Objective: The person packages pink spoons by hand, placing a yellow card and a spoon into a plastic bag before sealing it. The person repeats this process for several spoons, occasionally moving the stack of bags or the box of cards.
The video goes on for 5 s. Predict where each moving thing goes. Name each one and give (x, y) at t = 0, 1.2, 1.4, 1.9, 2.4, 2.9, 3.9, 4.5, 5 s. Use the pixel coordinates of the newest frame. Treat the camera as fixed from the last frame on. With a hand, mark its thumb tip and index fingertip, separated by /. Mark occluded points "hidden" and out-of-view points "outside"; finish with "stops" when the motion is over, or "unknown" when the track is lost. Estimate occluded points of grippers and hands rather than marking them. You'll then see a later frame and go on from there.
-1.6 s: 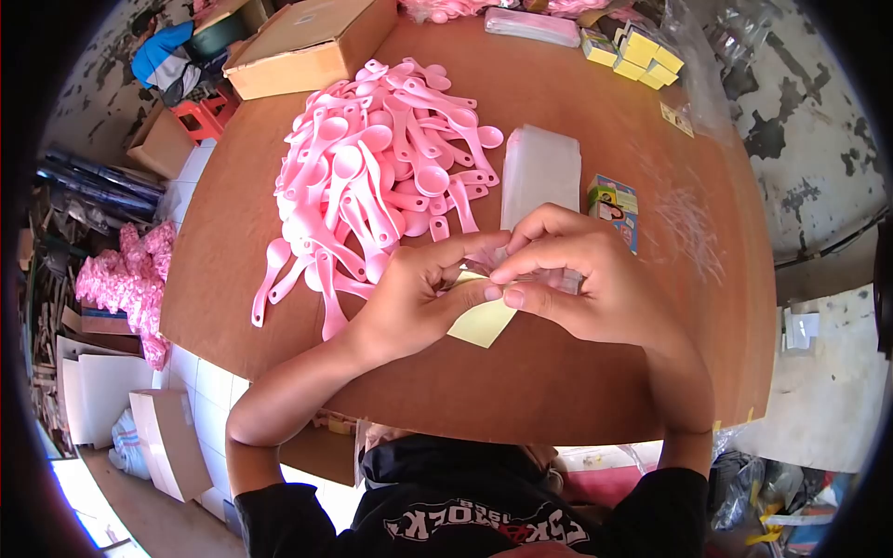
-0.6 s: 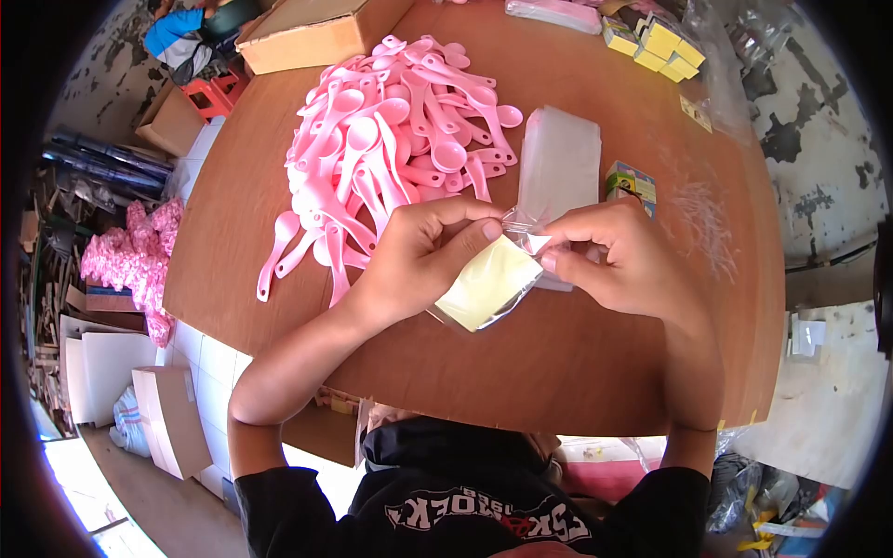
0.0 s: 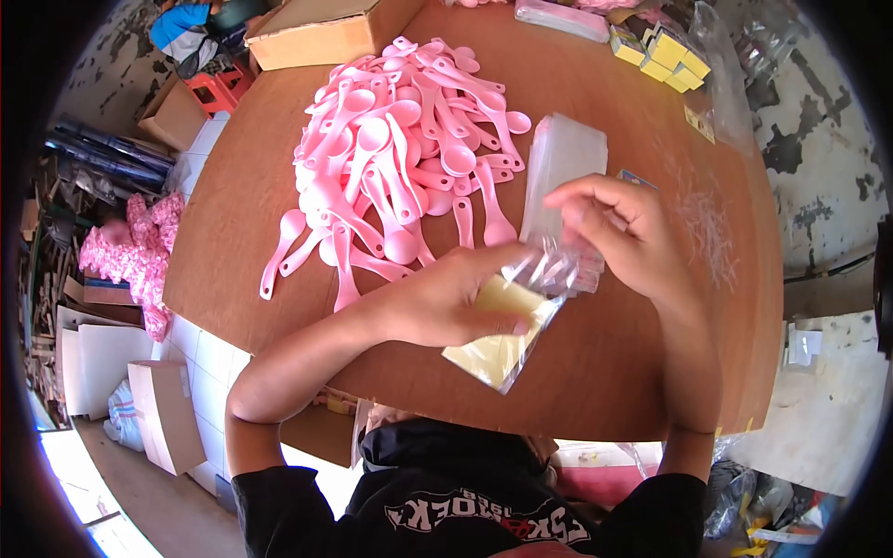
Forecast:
clear plastic bag: (513, 310) (515, 283) (516, 288) (541, 277) (542, 261) (526, 264) (609, 341) (523, 315) (514, 336)
yellow-backed printed card: (500, 332) (497, 310) (501, 314) (508, 312) (510, 299) (506, 305) (579, 387) (514, 357) (492, 373)
pink plastic spoon: (493, 205) (652, 225) (632, 283) (688, 225) (624, 193) (544, 241) (608, 351) (516, 309) (511, 329)
left hand: (526, 327)/(546, 257) (524, 310)/(548, 230) (521, 307)/(547, 239) (519, 310)/(550, 243) (528, 299)/(543, 228) (526, 296)/(525, 208) (512, 271)/(542, 246) (522, 266)/(536, 247) (520, 311)/(526, 293)
right hand: (562, 209)/(547, 206) (647, 187)/(628, 139) (624, 282)/(602, 258) (670, 210)/(657, 159) (633, 160)/(657, 124) (569, 193)/(573, 176) (644, 282)/(623, 266) (547, 245)/(550, 239) (547, 270)/(561, 269)

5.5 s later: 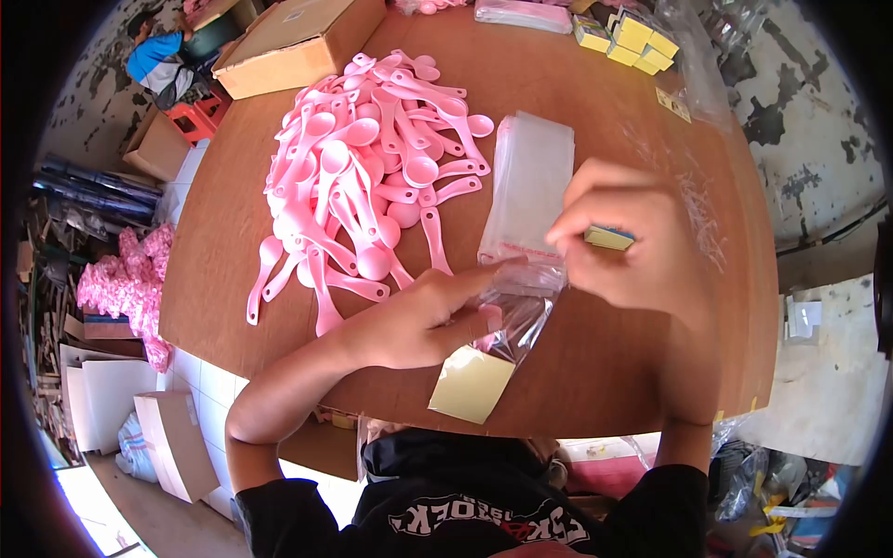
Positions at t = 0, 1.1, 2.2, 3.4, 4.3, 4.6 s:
clear plastic bag: (500, 335) (504, 341) (482, 355) (481, 281) (496, 311) (495, 309)
yellow-backed printed card: (470, 384) (473, 389) (465, 392) (479, 326) (491, 335) (491, 335)
pink plastic spoon: (487, 329) (492, 335) (487, 341) (475, 284) (487, 276) (487, 279)
left hand: (499, 323)/(531, 268) (498, 323)/(524, 277) (491, 327)/(504, 295) (472, 264)/(486, 222) (450, 252)/(480, 255) (442, 256)/(476, 266)
right hand: (578, 230)/(569, 224) (562, 189)/(565, 190) (513, 277)/(524, 274) (520, 263)/(512, 254) (539, 255)/(521, 258) (543, 260)/(521, 264)

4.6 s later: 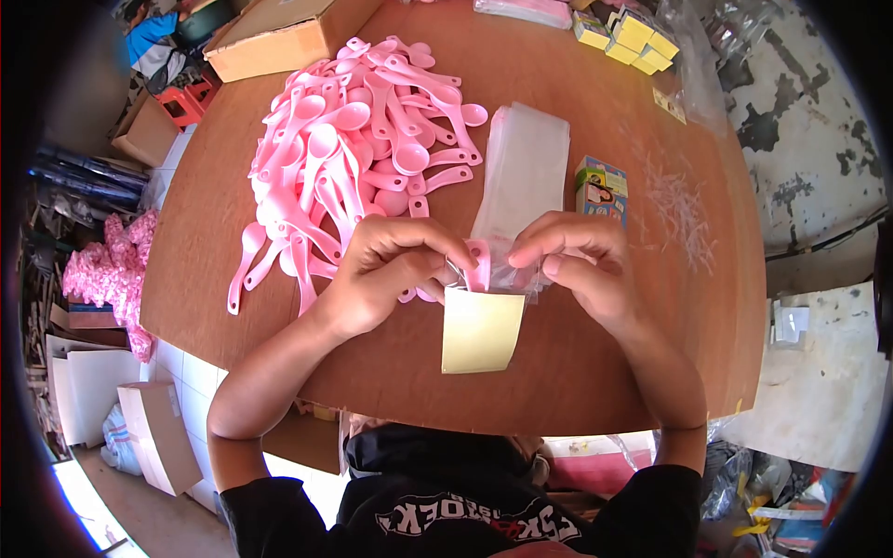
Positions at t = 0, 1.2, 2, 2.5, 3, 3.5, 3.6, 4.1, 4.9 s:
yellow-backed printed card: (603, 191) (603, 191) (603, 191) (603, 191) (607, 204) (609, 290) (625, 247) (604, 198) (608, 183)
left hand: (432, 247)/(467, 258) (433, 520)/(411, 556) (474, 504)/(501, 530) (483, 393)/(496, 380) (474, 387)/(480, 377) (517, 367)/(531, 279) (516, 376)/(536, 301) (512, 372)/(525, 338) (477, 329)/(495, 329)
right hand: (537, 254)/(515, 257) (670, 149)/(660, 136) (604, 200)/(617, 195) (586, 216)/(616, 210) (602, 229)/(620, 222) (624, 350)/(640, 329) (634, 308)/(652, 289) (592, 224)/(616, 218) (532, 230)/(540, 225)

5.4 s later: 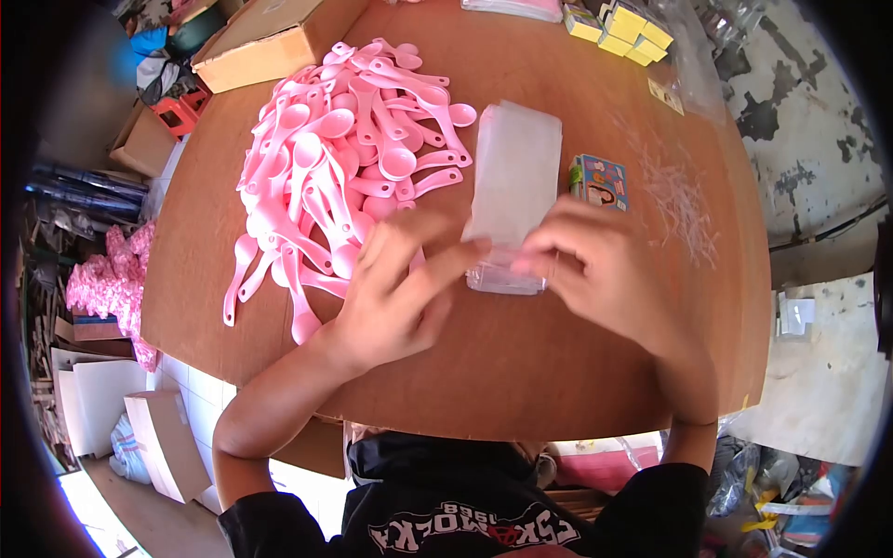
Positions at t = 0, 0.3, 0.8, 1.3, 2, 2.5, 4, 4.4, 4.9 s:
yellow-backed printed card: (603, 184) (603, 184) (595, 196) (602, 159) (483, 249) (481, 268) (440, 353) (438, 335) (442, 323)
clear plastic bag: (505, 251) (493, 313) (459, 251) (459, 248) (485, 261) (491, 240) (482, 315) (468, 299) (466, 282)
pink plastic spoon: (412, 84) (412, 84) (412, 84) (412, 84) (412, 84) (412, 84) (404, 69) (574, 137) (491, 202)
left hand: (454, 265)/(466, 260) (470, 295)/(467, 294) (439, 252)/(444, 215) (437, 235)/(449, 224) (474, 287)/(485, 278) (514, 221)/(527, 195) (489, 337)/(506, 277) (483, 313)/(496, 259) (466, 298)/(470, 229)
right hand: (530, 246)/(544, 242) (562, 253)/(566, 238) (607, 227)/(606, 200) (672, 133)/(652, 122) (524, 207)/(525, 195) (538, 236)/(521, 206) (413, 69)/(401, 54) (568, 125)/(593, 54) (501, 184)/(521, 110)

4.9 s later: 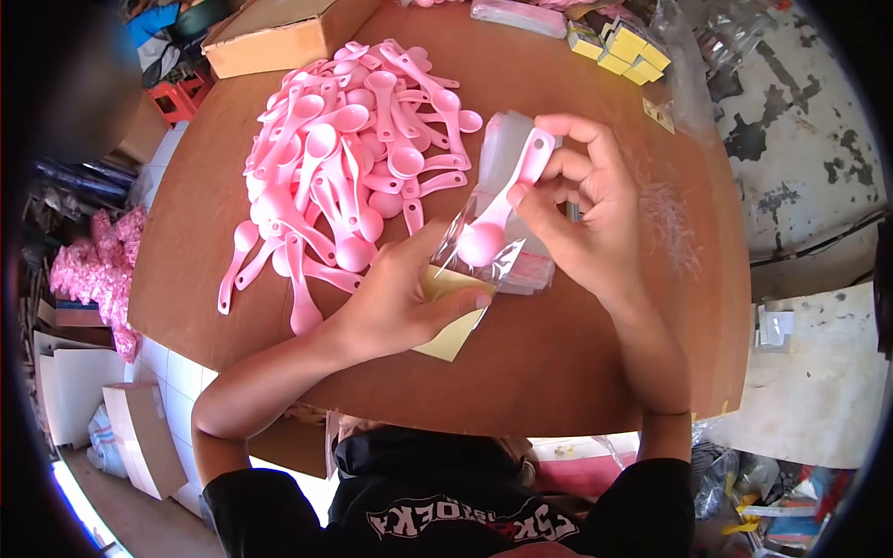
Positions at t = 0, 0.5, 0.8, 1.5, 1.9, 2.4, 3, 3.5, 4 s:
yellow-backed printed card: (451, 314) (448, 329) (576, 216) (599, 256) (526, 382) (440, 375) (452, 357) (455, 372) (464, 368)
clear plastic bag: (467, 279) (463, 283) (619, 204) (644, 240) (567, 353) (453, 331) (461, 317) (463, 340) (482, 331)
pink plastic spoon: (505, 202) (454, 268) (643, 182) (657, 222) (553, 364) (442, 319) (456, 300) (473, 313) (485, 318)
left hand: (472, 292)/(479, 227) (490, 313)/(484, 243) (484, 302)/(481, 220) (483, 307)/(489, 241) (479, 324)/(502, 265) (469, 265)/(476, 220) (470, 258)/(487, 243) (470, 293)/(487, 271) (473, 293)/(500, 272)
right hand: (518, 186)/(540, 121) (499, 227)/(490, 205) (691, 157)/(692, 134) (727, 196)/(734, 173) (609, 309)/(594, 298) (499, 249)/(499, 224) (489, 260)/(503, 254) (507, 286)/(514, 273) (533, 253)/(548, 243)

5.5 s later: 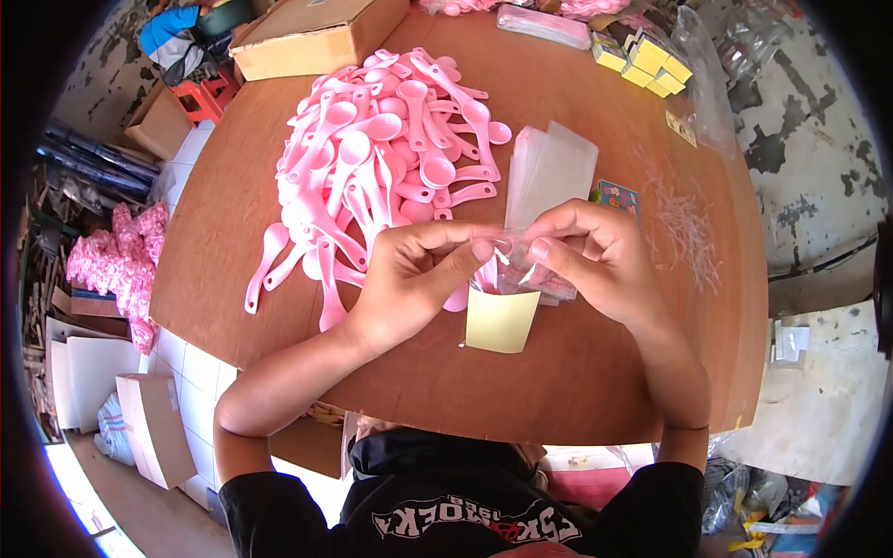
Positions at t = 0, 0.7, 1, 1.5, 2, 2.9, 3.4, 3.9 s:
yellow-backed printed card: (500, 319) (519, 331) (658, 187) (566, 346) (509, 304) (511, 329) stops
clear plastic bag: (504, 287) (524, 300) (681, 168) (582, 317) (517, 257) (513, 307) (511, 320) (510, 318)
pink plastic spoon: (486, 276) (510, 303) (696, 158) (570, 312) (487, 259) (493, 266) (494, 272) (491, 274)
left hand: (485, 245)/(501, 229) (508, 302)/(506, 200) (447, 246)/(459, 175) (513, 356)/(534, 246) (510, 279)/(527, 263) (476, 248)/(503, 230) (469, 256)/(497, 256) (456, 250)/(489, 264)
right hand: (538, 241)/(528, 235) (559, 276)/(556, 258) (743, 126)/(745, 107) (647, 250)/(637, 228) (550, 252)/(543, 228) (558, 254)/(550, 241) (566, 271)/(548, 272) (565, 282)/(546, 278)

